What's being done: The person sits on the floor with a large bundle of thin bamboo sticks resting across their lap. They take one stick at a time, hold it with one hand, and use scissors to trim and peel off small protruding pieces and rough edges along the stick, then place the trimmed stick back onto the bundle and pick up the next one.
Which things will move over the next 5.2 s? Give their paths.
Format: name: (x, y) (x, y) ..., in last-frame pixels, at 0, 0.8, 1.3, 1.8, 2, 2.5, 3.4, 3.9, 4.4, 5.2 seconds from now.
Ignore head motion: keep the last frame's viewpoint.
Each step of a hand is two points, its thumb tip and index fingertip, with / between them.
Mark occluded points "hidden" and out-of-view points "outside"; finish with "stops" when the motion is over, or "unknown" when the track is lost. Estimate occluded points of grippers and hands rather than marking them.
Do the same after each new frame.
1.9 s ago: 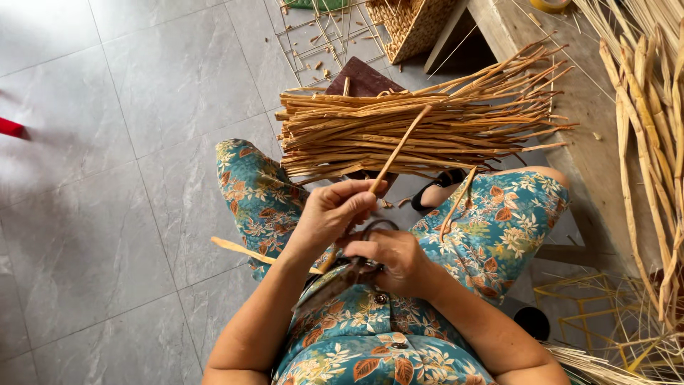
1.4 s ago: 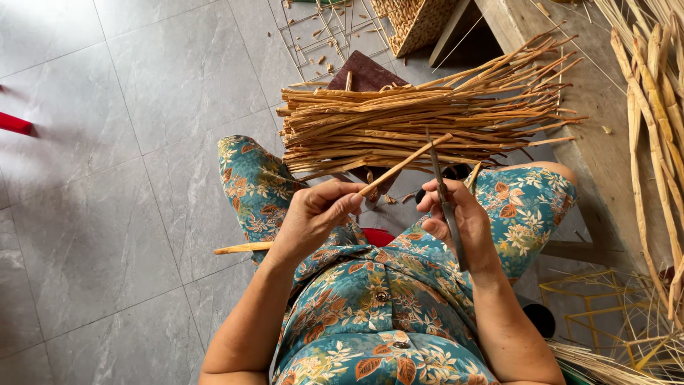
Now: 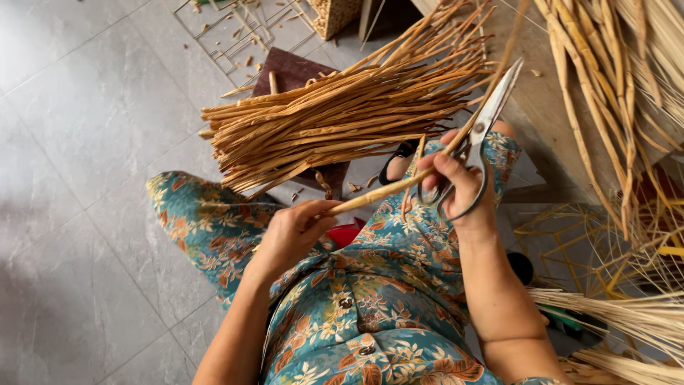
large metal scissors: (476, 137) (573, 126) (525, 129) (481, 138) (391, 175) (370, 190) (376, 200) (354, 205) (345, 205) (355, 205)
thin tan dried stick: hidden hidden hidden (348, 129) (357, 166) (323, 191) (319, 225) (324, 205) (330, 220) (338, 235)
left hand: (331, 222)/(334, 205) (269, 171)/(266, 167) (258, 148)/(255, 147) (292, 200)/(291, 179) (321, 218)/(326, 201) (297, 203)/(298, 178) (303, 208)/(308, 191) (321, 199)/(305, 189) (316, 201)/(313, 190) (321, 201)/(320, 198)
right hand: (451, 148)/(458, 131) (557, 105)/(559, 102) (498, 125)/(506, 113) (451, 139)/(461, 124) (382, 181)/(376, 157) (348, 205)/(349, 180) (352, 224)/(357, 188) (330, 217)/(337, 192) (332, 257)/(342, 186) (342, 235)/(345, 195)

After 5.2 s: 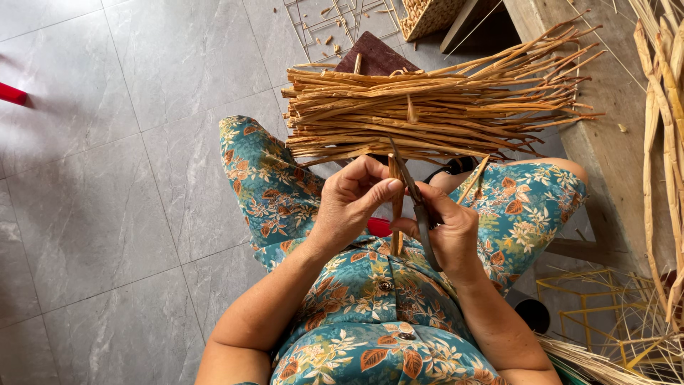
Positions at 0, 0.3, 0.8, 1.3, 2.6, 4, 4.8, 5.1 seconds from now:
large metal scissors: (416, 198) (403, 217) (414, 193) (363, 245) (405, 198) (564, 192) (491, 184) (435, 186)
thin tan dried stick: (397, 219) (382, 199) (359, 193) (379, 197) (377, 186) hidden hidden hidden
thin tan dried stick: hidden hidden hidden hidden hidden hidden (436, 164) (424, 203)
left hand: (391, 182)/(390, 180) (353, 163)/(356, 159) (248, 129)/(219, 105) (391, 181)/(407, 173) (384, 192)/(400, 194) (358, 125)/(359, 120) (393, 152)/(396, 146) (400, 183)/(410, 183)
right hand: (394, 223)/(409, 185) (382, 222)/(388, 194) (409, 193)/(417, 181) (370, 247)/(362, 229) (380, 233)/(392, 196) (557, 178)/(555, 176) (466, 177)/(478, 172) (416, 193)/(429, 175)

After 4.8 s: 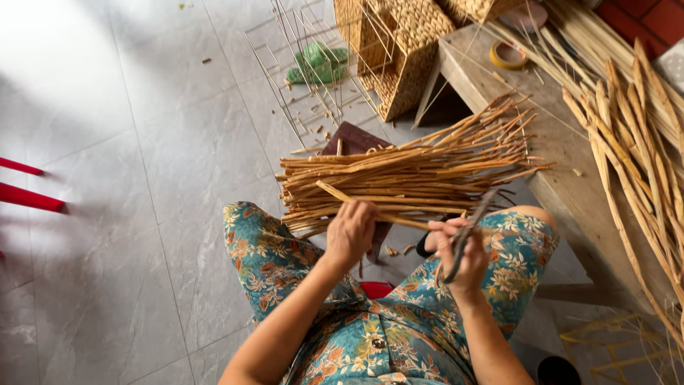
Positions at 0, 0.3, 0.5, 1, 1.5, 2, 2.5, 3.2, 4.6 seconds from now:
large metal scissors: (464, 235) (414, 243) (404, 255) (401, 271) (397, 251) (391, 254) (402, 259) (374, 280) (422, 242)
thin tan dried stick: (411, 224) (404, 260) (409, 269) (403, 287) (397, 291) (391, 297) (384, 289) (362, 275) (311, 283)
left hand: (373, 217)/(375, 212) (379, 244)/(385, 242) (373, 247)/(382, 244) (338, 227)/(322, 197) (360, 241)/(361, 231) (361, 243)/(362, 240) (349, 237)/(354, 232) (257, 208)/(202, 194) (380, 252)/(384, 254)
right hand: (440, 232)/(450, 226) (398, 252)/(407, 234) (387, 261)/(396, 241) (383, 278)/(390, 259) (375, 280)/(393, 232) (369, 283)/(387, 237) (377, 284)/(385, 252) (370, 277)/(373, 262) (401, 265)/(406, 239)

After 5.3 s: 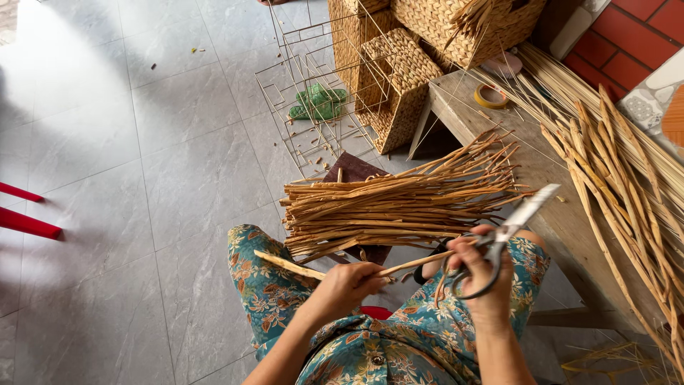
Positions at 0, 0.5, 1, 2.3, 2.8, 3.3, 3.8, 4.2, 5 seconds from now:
large metal scissors: (497, 240) (461, 246) hidden (430, 257) (390, 267) (412, 267) (388, 271) (390, 275) (396, 281)
thin tan dried stick: (369, 277) (406, 265) hidden hidden hidden hidden hidden hidden hidden
thin tan dried stick: hidden hidden hidden (401, 255) (382, 266) (369, 268) (378, 282) stops
left hand: (382, 281)/(382, 277) (385, 279)/(386, 258) (341, 252)/(338, 237) (382, 263)/(387, 257) (366, 251)/(365, 233) (353, 255)/(357, 241) (360, 259)/(362, 251) (361, 257)/(361, 251) (369, 261)/(370, 258)
right hand: (463, 248)/(469, 234) (430, 248)/(434, 239) outside/(660, 176) (413, 258)/(421, 236) (376, 280)/(381, 254) (395, 297)/(403, 253) (374, 313)/(386, 255) (379, 314)/(391, 262) (379, 313)/(388, 270)

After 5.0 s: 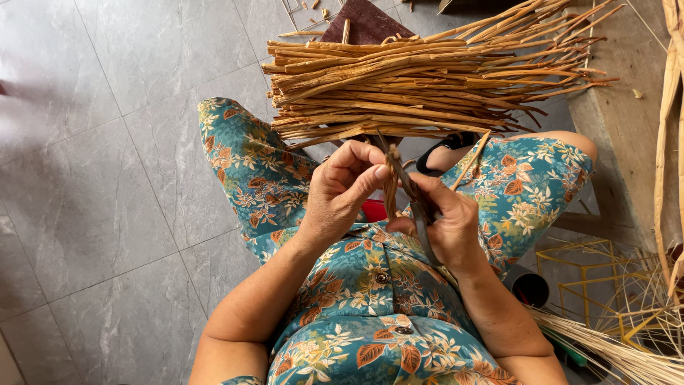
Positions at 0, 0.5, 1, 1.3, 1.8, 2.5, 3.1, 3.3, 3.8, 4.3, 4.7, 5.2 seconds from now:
large metal scissors: (411, 192) (385, 186) (412, 168) (351, 227) (401, 185) (449, 170) (504, 156) (500, 152) (550, 145) outside (649, 208) (624, 196)
thin tan dried stick: (390, 198) (344, 192) (378, 200) (354, 195) (328, 181) (314, 188) (356, 199) (377, 202) (474, 168) (530, 143) (581, 120) (652, 87)
left hand: (382, 169)/(383, 164) (269, 142)/(278, 134) (336, 176)/(347, 172) (352, 149)/(372, 140) (352, 145)/(367, 137) (368, 174)/(372, 170) (395, 193)/(394, 192) (401, 199)/(402, 188) (394, 182)/(396, 155) (354, 161)/(355, 141) (322, 126)/(319, 109) (304, 94)/(300, 92)
right hand: (385, 228)/(403, 178) (367, 200)/(370, 176) (380, 196)/(390, 164) (346, 239)/(344, 215) (388, 217)/(396, 175) (422, 190)/(427, 165) (454, 180)/(468, 152) (459, 170)/(470, 149) (501, 152)/(509, 138) outside (676, 190)/(669, 181) (608, 174)/(617, 173)

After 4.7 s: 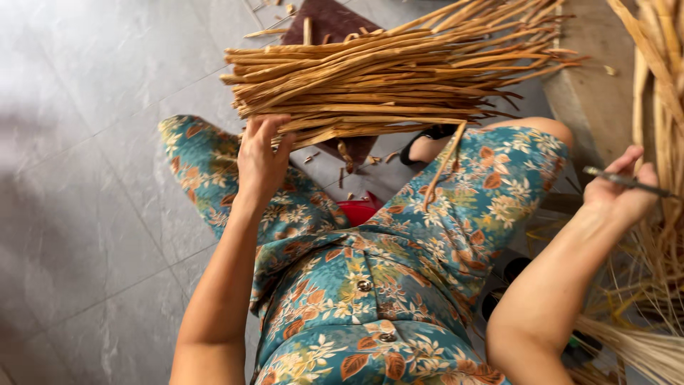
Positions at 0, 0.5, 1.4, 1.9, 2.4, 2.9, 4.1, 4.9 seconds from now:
large metal scissors: (631, 183) (604, 175) (401, 185) (384, 191) (366, 195) (369, 197) (354, 184) (450, 151)
thin tan dried stick: (542, 117) (612, 78) stops
thin tan dried stick: hidden hidden (381, 147) (393, 162) (408, 168) (411, 176) (357, 167) (327, 173)
left hand: (291, 134)/(286, 117) (272, 100)/(267, 99) (317, 220)/(329, 202) (315, 165)/(308, 153) (327, 181)/(326, 170) (330, 180)/(337, 173) (319, 142)/(329, 132) (325, 177)/(335, 170)
right hand: (655, 163)/(649, 154) (586, 155)/(595, 153) (370, 184)/(389, 160) (356, 197)/(370, 167) (354, 248)/(366, 180) (352, 232)/(368, 176) (343, 195)/(344, 177) (443, 174)/(435, 144)

